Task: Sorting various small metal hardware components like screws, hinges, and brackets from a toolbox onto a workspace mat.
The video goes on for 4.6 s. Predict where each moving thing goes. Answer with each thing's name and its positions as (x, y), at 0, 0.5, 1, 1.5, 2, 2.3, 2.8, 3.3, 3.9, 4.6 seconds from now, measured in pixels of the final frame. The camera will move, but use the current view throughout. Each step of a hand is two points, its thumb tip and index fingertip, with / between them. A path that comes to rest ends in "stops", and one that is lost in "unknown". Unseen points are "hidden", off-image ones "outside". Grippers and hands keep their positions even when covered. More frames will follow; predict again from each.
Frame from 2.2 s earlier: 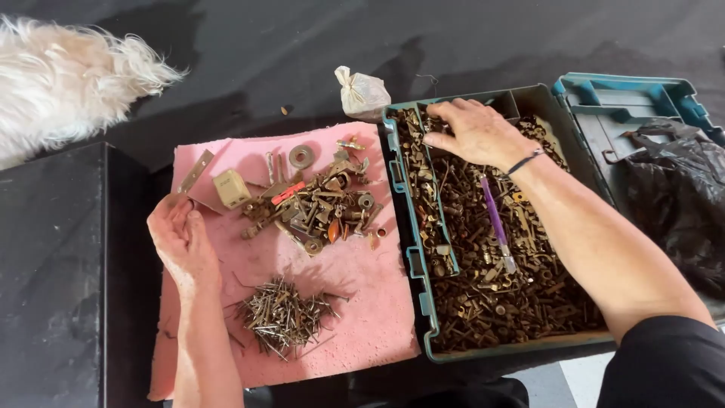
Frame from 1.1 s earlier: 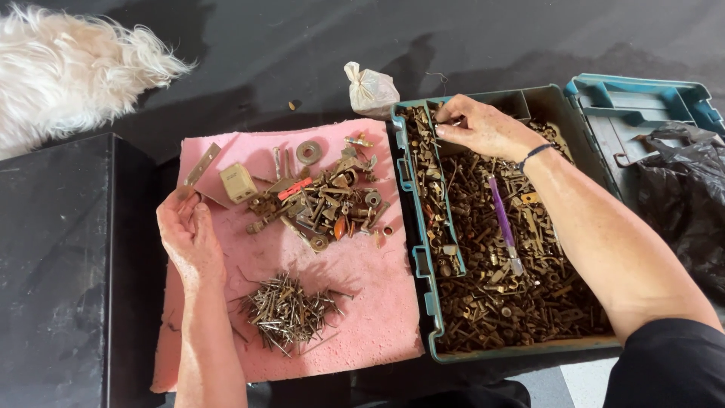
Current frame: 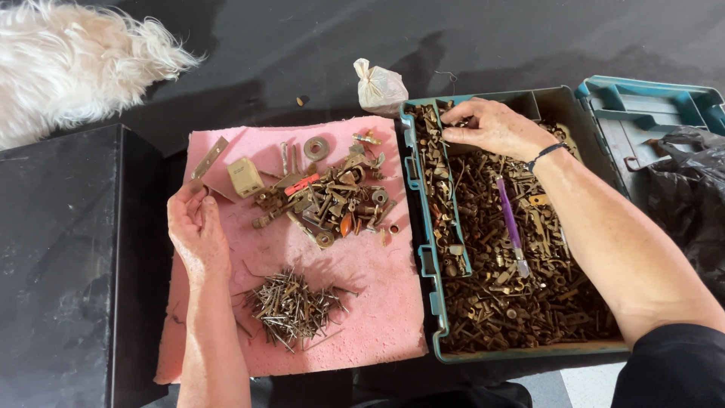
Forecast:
small metal latch piece: hidden hidden (464, 114) (380, 130) (283, 206) hidden hidden hidden hidden hidden
left hand: (208, 199)/(199, 187) (208, 200)/(203, 187) (208, 197)/(203, 184) (212, 197)/(205, 185) (211, 194)/(201, 179) (215, 192)/(211, 180) (211, 197)/(216, 188) stops
right hand: (445, 132)/(446, 123) (451, 131)/(448, 124) (469, 107)/(462, 97) (374, 122)/(360, 108) (284, 193)/(269, 178) (375, 137)/(364, 121) (480, 131)/(478, 125) (472, 130)/(459, 125) (475, 122)/(459, 112) (486, 108)/(488, 96)

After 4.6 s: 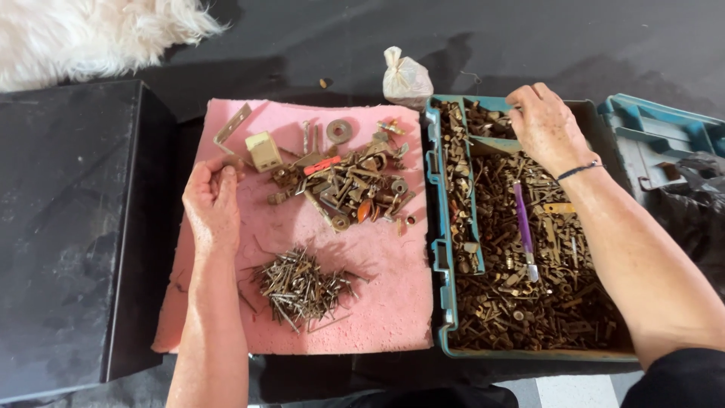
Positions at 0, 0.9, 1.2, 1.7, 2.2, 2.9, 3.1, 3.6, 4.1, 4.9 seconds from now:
shiny metal hinge bracket: hidden hidden hidden hidden (497, 123) (505, 121) (525, 108) (504, 94) (300, 128) (314, 137)
right hand: (509, 114)/(513, 103) (529, 123)/(524, 113) (502, 135)/(499, 131) (498, 129)/(501, 126) (501, 134)/(507, 122) (515, 119)/(513, 123) (543, 106)/(534, 112) (523, 92)/(533, 84) (312, 127)/(310, 117) (418, 175)/(412, 166)

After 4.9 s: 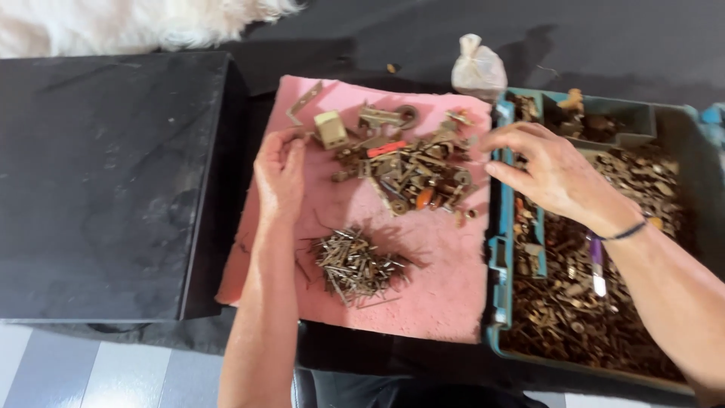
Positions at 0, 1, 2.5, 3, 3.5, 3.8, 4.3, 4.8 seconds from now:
purple-handled tool: (597, 252) (597, 252) outside outside (718, 301) (715, 304) outside (724, 170)
left hand: (299, 141)/(302, 133) (299, 147)/(305, 137) (284, 146)/(289, 140) (288, 150)/(298, 142) (294, 152)/(305, 144) (297, 155)/(306, 146) stops
right hand: (486, 166)/(478, 156) (682, 162)/(688, 143) outside outside (705, 298)/(703, 311) (703, 294)/(701, 306) outside (716, 161)/(697, 191)

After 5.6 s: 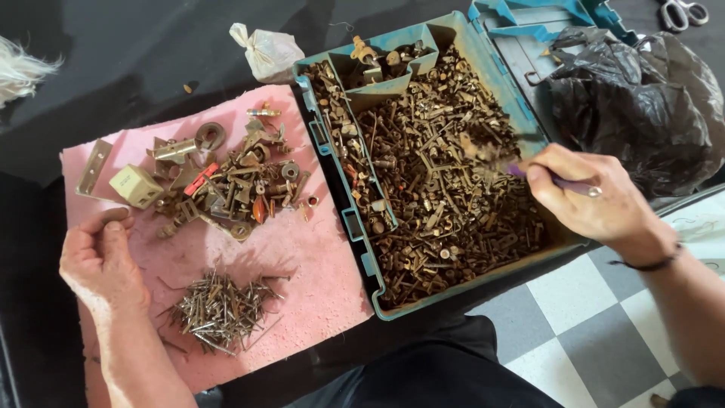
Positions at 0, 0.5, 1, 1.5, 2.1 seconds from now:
purple-handled tool: (546, 178) (493, 103) (522, 171) (553, 225) (504, 158)
right hand: (533, 173)/(534, 186) (483, 102)/(475, 112) (514, 161)/(514, 177) (537, 220)/(529, 232) (493, 160)/(489, 161)

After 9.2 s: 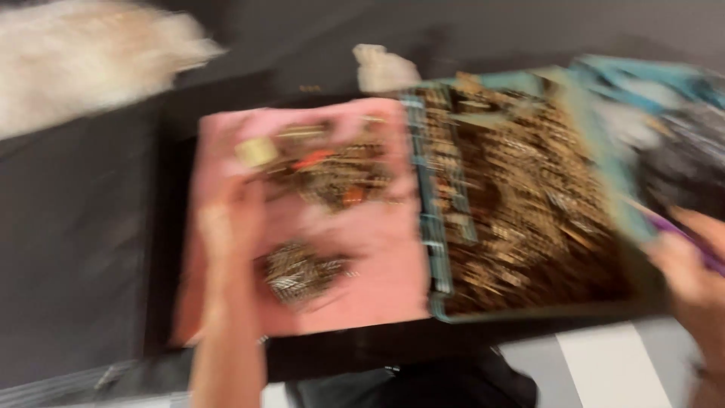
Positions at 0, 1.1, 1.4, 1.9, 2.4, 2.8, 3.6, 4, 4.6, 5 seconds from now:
purple-handled tool: (677, 235) (638, 174) (649, 162) (621, 171) (647, 250) (660, 288) (691, 241) (673, 265) (660, 307) (635, 307)
left hand: (252, 182)/(256, 176) (237, 194)/(240, 185) (236, 193)/(239, 185) (239, 196)/(242, 188) (230, 193)/(235, 186) (227, 196)/(234, 189) (225, 195)/(230, 188) (226, 193)/(231, 187) (224, 192)/(234, 188) (231, 189)/(236, 182)
right hand: (664, 239)/(673, 216) (631, 161)/(611, 176) (647, 150)/(627, 155) (625, 170)/(606, 163) (647, 235)/(638, 252) (650, 282)/(623, 262) (692, 229)/(667, 228) (663, 255)/(643, 267) (648, 310)/(639, 285) (629, 302)/(618, 291)

